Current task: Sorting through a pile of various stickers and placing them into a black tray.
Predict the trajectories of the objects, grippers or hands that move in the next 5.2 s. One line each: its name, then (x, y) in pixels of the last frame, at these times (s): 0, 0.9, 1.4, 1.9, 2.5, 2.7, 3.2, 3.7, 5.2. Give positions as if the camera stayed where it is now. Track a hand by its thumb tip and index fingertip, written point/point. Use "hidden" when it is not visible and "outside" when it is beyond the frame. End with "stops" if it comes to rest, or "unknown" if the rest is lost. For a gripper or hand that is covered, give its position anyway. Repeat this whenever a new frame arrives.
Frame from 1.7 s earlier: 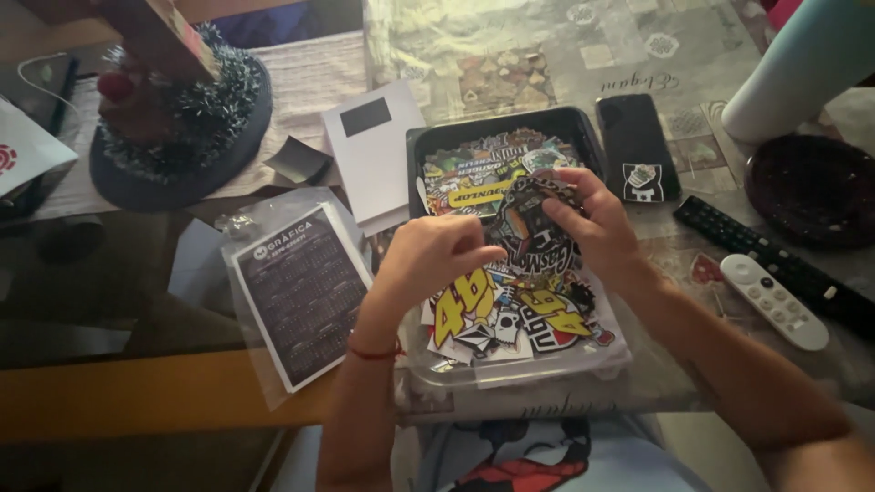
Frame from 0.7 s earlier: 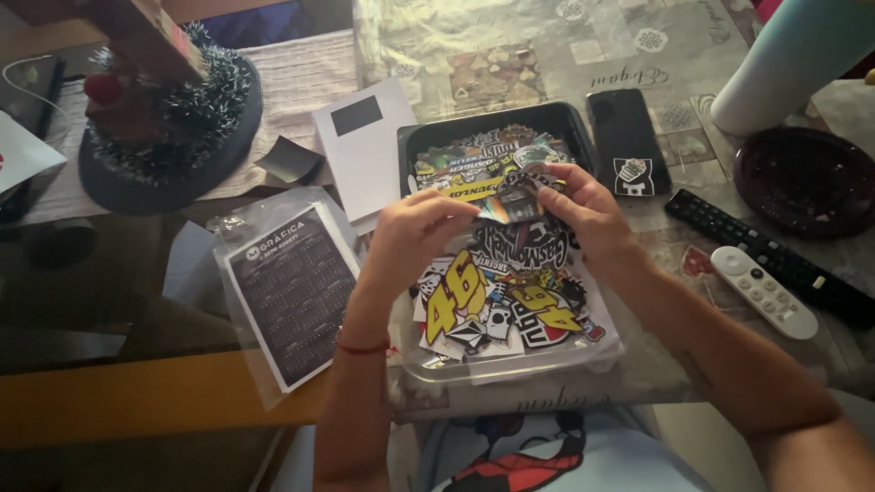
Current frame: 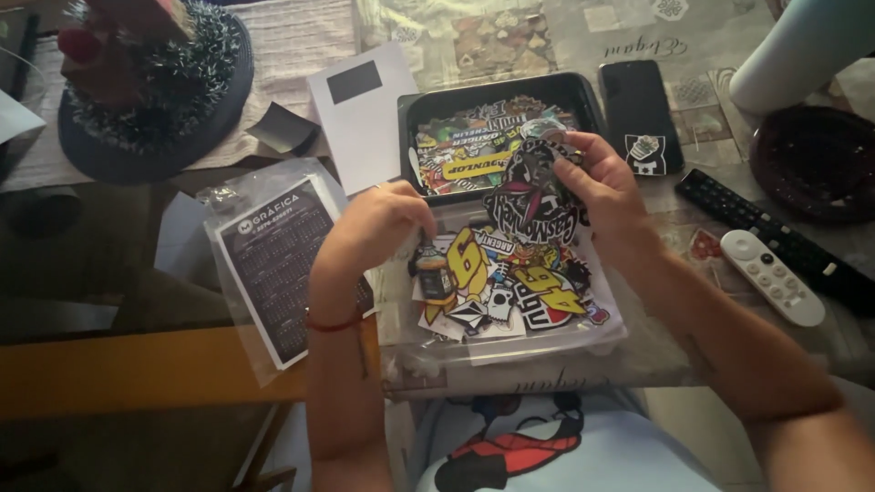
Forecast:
bunch of assorted stickers: (533, 191) (517, 199) (514, 205) (510, 201) (507, 198) (508, 197) (510, 200) (505, 197) (505, 210)
pink and red sticker: (544, 200) (503, 204) (491, 204) (484, 202) (483, 197) (486, 197) (484, 192) (444, 295) (452, 291)
grey cartoon cat sticker: (539, 161) (524, 177) (521, 186) (519, 180) (518, 178) (518, 177) (518, 178) (485, 302) (485, 302)
Gas Monkey sticker: (528, 208) (518, 224) (507, 228) (503, 223) (500, 220) (502, 220) (503, 221) (494, 219) (504, 232)
left hand: (413, 220)/(432, 235) (479, 216)/(478, 200) (479, 196)/(479, 185) (467, 183)/(471, 168) (466, 178)/(469, 162) (479, 198)/(481, 171) (475, 191)/(474, 169) (452, 267)/(449, 252) (486, 232)/(481, 188)
right hand: (558, 164)/(559, 138) (544, 182)/(537, 161) (535, 190)/(528, 168) (541, 180)/(533, 162) (546, 181)/(542, 166) (545, 180)/(541, 166) (547, 180)/(541, 167) (546, 180)/(542, 165) (535, 193)/(527, 179)

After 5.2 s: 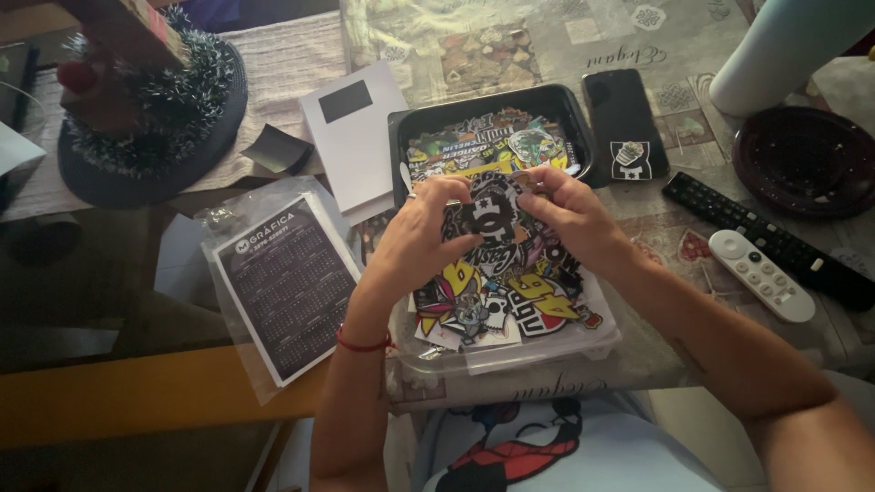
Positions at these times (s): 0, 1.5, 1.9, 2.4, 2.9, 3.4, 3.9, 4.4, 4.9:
bunch of assorted stickers: (492, 221) (468, 226) (473, 223) (482, 218) (486, 222) (457, 212) (409, 176) (446, 189) (485, 219)
black and white DC logo sticker: (491, 215) (462, 197) (463, 188) (596, 101) (632, 152) stops
Motul logo sticker: hidden (548, 238) (548, 238) (548, 238) (548, 238) (532, 223) (537, 239) (539, 299) (539, 299)
small green sticker: hidden hidden (505, 199) (510, 194) (514, 195) (485, 184) (423, 147) (467, 164) (512, 202)
Gas Monkey sticker: (492, 243) (469, 239) (472, 238) (477, 219) (480, 226) (451, 216) (401, 184) (438, 200) (477, 225)
left hand: (475, 244)/(467, 202) (469, 218)/(480, 190) (479, 232)/(484, 190) (485, 228)/(444, 192) (488, 233)/(490, 187) (463, 224)/(460, 187) (423, 195)/(408, 160) (453, 204)/(445, 170) (488, 241)/(491, 199)
right hand: (520, 204)/(512, 191) (475, 192)/(466, 168) (477, 166)/(479, 155) (616, 92)/(611, 93) (647, 115)/(659, 102) (531, 225)/(527, 216) (571, 253)/(571, 254) (553, 266)/(558, 257) (533, 210)/(534, 184)

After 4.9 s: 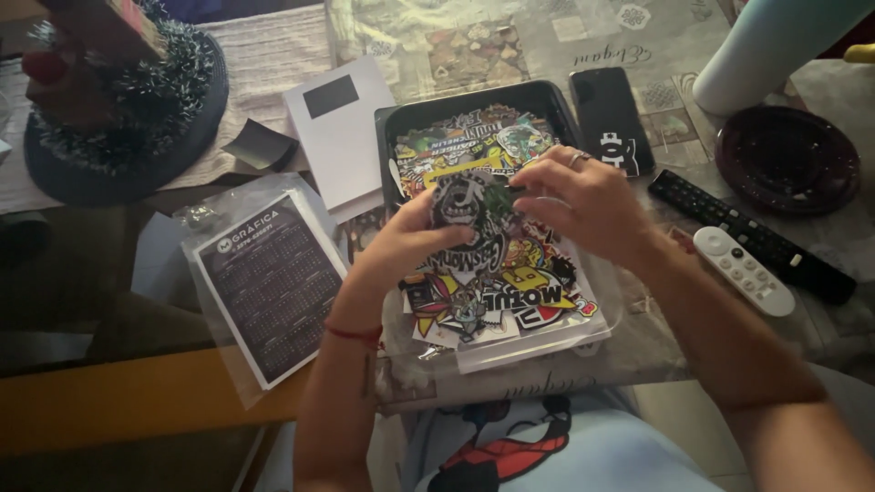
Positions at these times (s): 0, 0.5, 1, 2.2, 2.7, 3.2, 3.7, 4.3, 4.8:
bunch of assorted stickers: (470, 216) (472, 222) (455, 211) (485, 240) (452, 224) (440, 195) (463, 200) stops
small green sticker: (498, 200) (503, 204) (548, 226) hidden (524, 255) hidden hidden hidden hidden
Gas Monkey sticker: (462, 223) (468, 228) (454, 215) (497, 246) (529, 188) (539, 257) (528, 270) stops
orange square portrait sticker: hidden hidden hidden hidden (454, 234) (434, 217) (456, 220) (476, 225) (477, 232)
left hand: (474, 238)/(477, 196) (475, 244)/(479, 198) (458, 227)/(457, 189) (489, 268)/(498, 219) (467, 242)/(469, 189) (440, 198)/(430, 154) (467, 219)/(461, 170) (468, 222)/(472, 187) (472, 220)/(468, 174)
right hand: (518, 207)/(519, 182) (507, 211)/(505, 188) (554, 222)/(558, 216) (509, 216)/(511, 203) (564, 148)/(568, 136) (524, 210)/(518, 209) (514, 200)/(511, 180) (497, 216)/(486, 193) (486, 236)/(489, 198)

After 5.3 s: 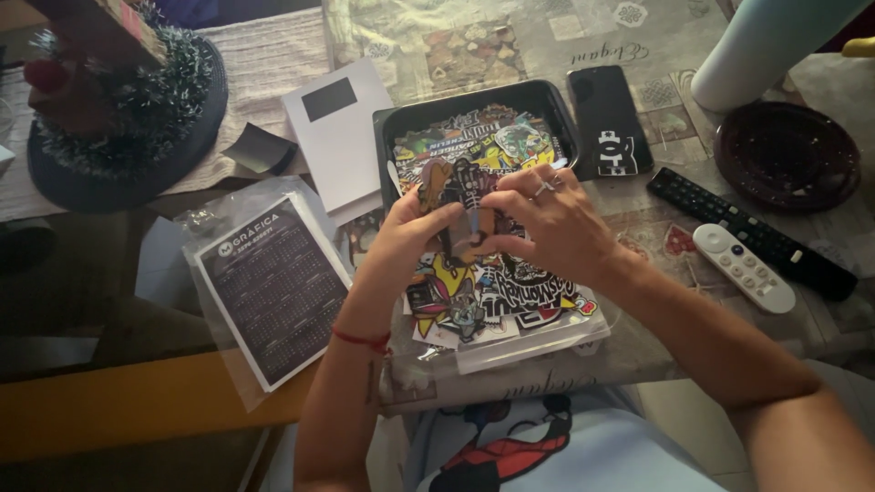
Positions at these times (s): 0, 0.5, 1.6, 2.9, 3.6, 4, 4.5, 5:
bunch of assorted stickers: (455, 205) (455, 207) (466, 213) (445, 201) (451, 202) (455, 204) (446, 200) (415, 185)
orange square portrait sticker: (473, 238) (474, 247) (524, 300) stops
skeleton sticker: (469, 189) (472, 197) (487, 250) (488, 301) stops
Thrasher pentagram sticker: hidden hidden hidden (460, 239) (463, 248) (486, 231) (492, 208) (489, 219)
pink cartoon sticker: hidden hidden hidden (460, 187) (470, 190) (469, 186) (460, 179) (439, 171)
yellow and black sticker: hidden hidden hidden (460, 231) (460, 225) (466, 229) (457, 229) (428, 213)
left hand: (465, 210)/(465, 193) (465, 213)/(466, 193) (472, 230)/(478, 202) (441, 196)/(440, 175) (446, 193)/(446, 166) (447, 196)/(450, 177) (441, 197)/(444, 176) (411, 181)/(408, 161)
right hand: (483, 248)/(484, 202) (493, 236)/(493, 220) (496, 229)/(491, 186) (491, 240)/(488, 206) (487, 239)/(482, 214) (497, 219)/(489, 198) (514, 194)/(508, 174) (517, 202)/(507, 185)

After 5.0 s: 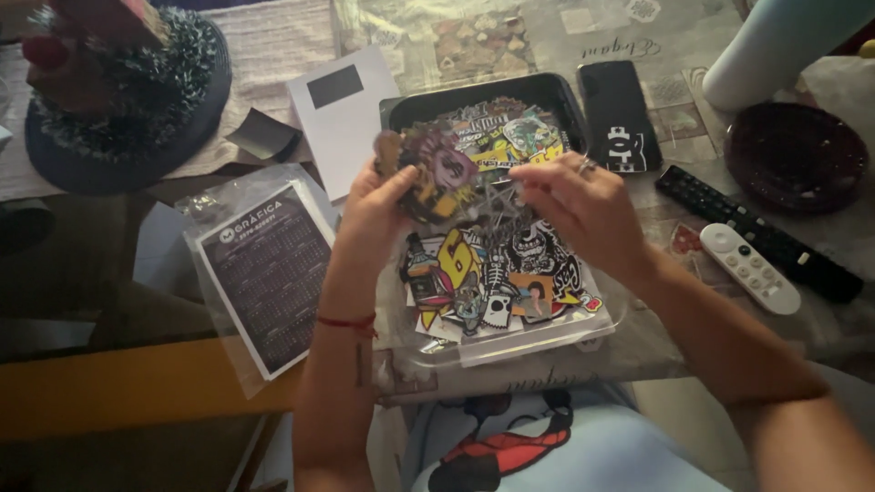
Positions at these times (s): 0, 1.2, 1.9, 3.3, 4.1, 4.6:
bunch of assorted stickers: (424, 175) (469, 208) (460, 201) (451, 197) (432, 181) (459, 193)
Thrasher pentagram sticker: (498, 212) (474, 306) stops
pink cartoon sticker: (448, 161) (497, 210) (502, 218) (503, 268) stops
red lettering sticker: hidden hidden hidden (492, 212) (498, 245) hidden
yellow and black sticker: (436, 204) (472, 241) (465, 235) (461, 226) (442, 210) (475, 223)
left hand: (420, 170)/(417, 150) (473, 204)/(474, 164) (461, 202)/(461, 162) (452, 193)/(454, 161) (426, 177)/(426, 149) (454, 188)/(453, 156)
right hand: (526, 195)/(517, 178) (504, 221)/(501, 174) (523, 198)/(527, 190) (511, 212)/(513, 208) (520, 241)/(526, 237) (481, 255)/(479, 199)

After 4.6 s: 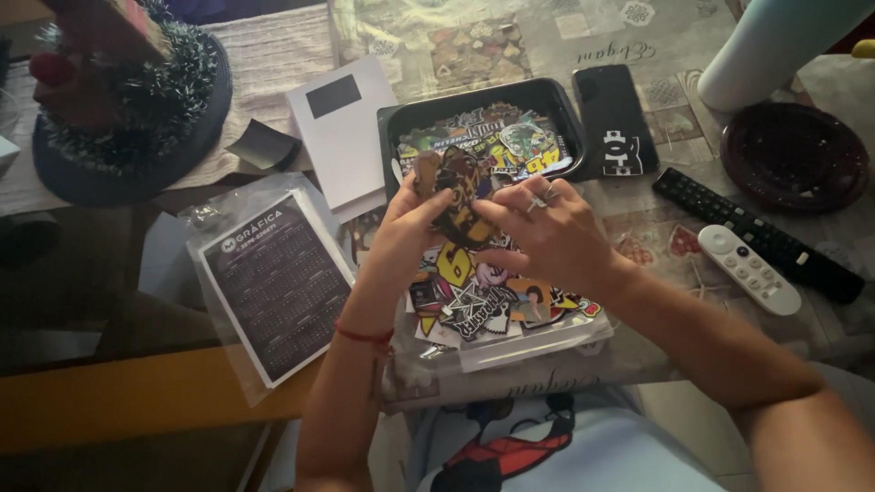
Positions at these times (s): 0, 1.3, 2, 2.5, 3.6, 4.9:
bunch of assorted stickers: (455, 197) (450, 195) (450, 197) (437, 186) (465, 212) (456, 205)
yellow and black sticker: (470, 227) (462, 266) stops
left hand: (450, 192)/(449, 161) (444, 193)/(440, 163) (438, 186)/(445, 167) (422, 180)/(427, 162) (452, 203)/(459, 180) (462, 215)/(461, 176)
right hand: (479, 258)/(475, 202) (507, 230)/(513, 228) (498, 228)/(483, 213) (511, 221)/(495, 218) (518, 204)/(516, 178) (501, 228)/(488, 218)

